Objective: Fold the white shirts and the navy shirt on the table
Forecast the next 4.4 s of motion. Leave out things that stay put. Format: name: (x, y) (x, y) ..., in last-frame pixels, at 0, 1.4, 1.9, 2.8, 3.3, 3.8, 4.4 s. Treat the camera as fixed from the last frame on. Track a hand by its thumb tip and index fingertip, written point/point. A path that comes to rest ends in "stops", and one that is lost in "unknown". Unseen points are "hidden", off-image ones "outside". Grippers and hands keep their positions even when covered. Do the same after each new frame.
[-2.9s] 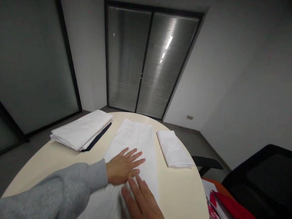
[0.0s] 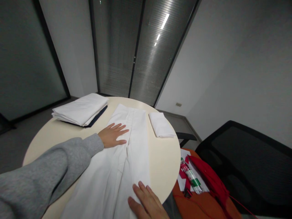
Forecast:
white shirt: (123, 155) (128, 136) (125, 154) (126, 156) (122, 154) (123, 156) (124, 153)
left hand: (125, 142)/(128, 131) (121, 105)/(123, 100) (108, 122)/(114, 123) (123, 120)/(122, 116) unknown

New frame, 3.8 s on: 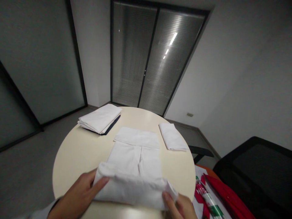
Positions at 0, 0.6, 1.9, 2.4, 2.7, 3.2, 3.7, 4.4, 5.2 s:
white shirt: (136, 165) (136, 163) (132, 160) (131, 172) (131, 172) (131, 172) (131, 173) (132, 174) (133, 173)
left hand: (108, 178)/(114, 171) (113, 167)/(115, 154) (124, 211)/(133, 171) (112, 142)/(108, 136) (114, 140)/(114, 134) (114, 146)/(115, 144) (110, 153)/(116, 147) (110, 156)/(117, 149) (133, 154)/(137, 143)
right hand: (163, 192)/(159, 199) (161, 165)/(158, 168) (137, 194)/(135, 166) (160, 151)/(161, 146) (157, 149)/(155, 144) (158, 154)/(156, 151) (158, 161)/(154, 155) (157, 146)/(155, 140) (156, 146)/(154, 145)

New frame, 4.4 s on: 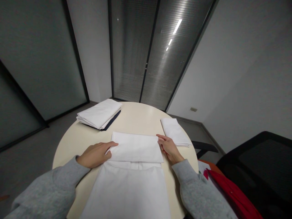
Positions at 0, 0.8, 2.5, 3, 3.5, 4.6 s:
white shirt: (132, 170) (134, 169) (131, 180) (133, 167) (131, 159) (136, 157)
left hand: (109, 152)/(116, 145) (133, 150)/(137, 139) unknown
right hand: (158, 142)/(156, 136) (157, 142)/(155, 141) (162, 217)/(153, 202) (161, 167)/(162, 180) (155, 151)/(155, 157) (126, 161)/(124, 146)

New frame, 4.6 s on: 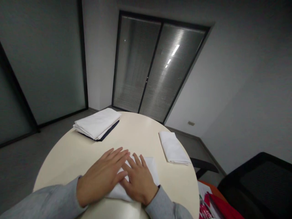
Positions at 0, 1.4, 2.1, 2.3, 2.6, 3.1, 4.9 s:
white shirt: (131, 175) (126, 190) (141, 173) (136, 169) (133, 170) (134, 171) (172, 144)
left hand: (124, 173)/(129, 157) (129, 166)/(125, 164) (123, 140)/(122, 138) (128, 142)/(132, 144) (132, 151)/(134, 145) (131, 146)/(129, 140) (127, 143)/(127, 140)
right hand: (119, 180)/(119, 161) (137, 176)/(140, 165) (147, 152)/(146, 155) (147, 152)/(144, 150) (147, 152)/(139, 151) (146, 156)/(139, 151) (176, 138)/(177, 137)

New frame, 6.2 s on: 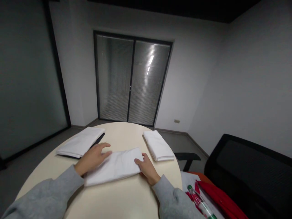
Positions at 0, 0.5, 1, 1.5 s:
left hand: (111, 155)/(111, 150) (117, 138)/(119, 140) (120, 156)/(123, 153) (114, 161)/(118, 156)
right hand: (134, 158)/(138, 154) (138, 159)/(139, 153) (137, 166)/(138, 157) (139, 166)/(137, 156)

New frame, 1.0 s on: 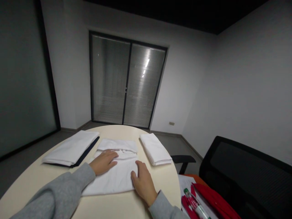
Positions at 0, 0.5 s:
left hand: (115, 162)/(119, 158) (109, 167)/(114, 161)

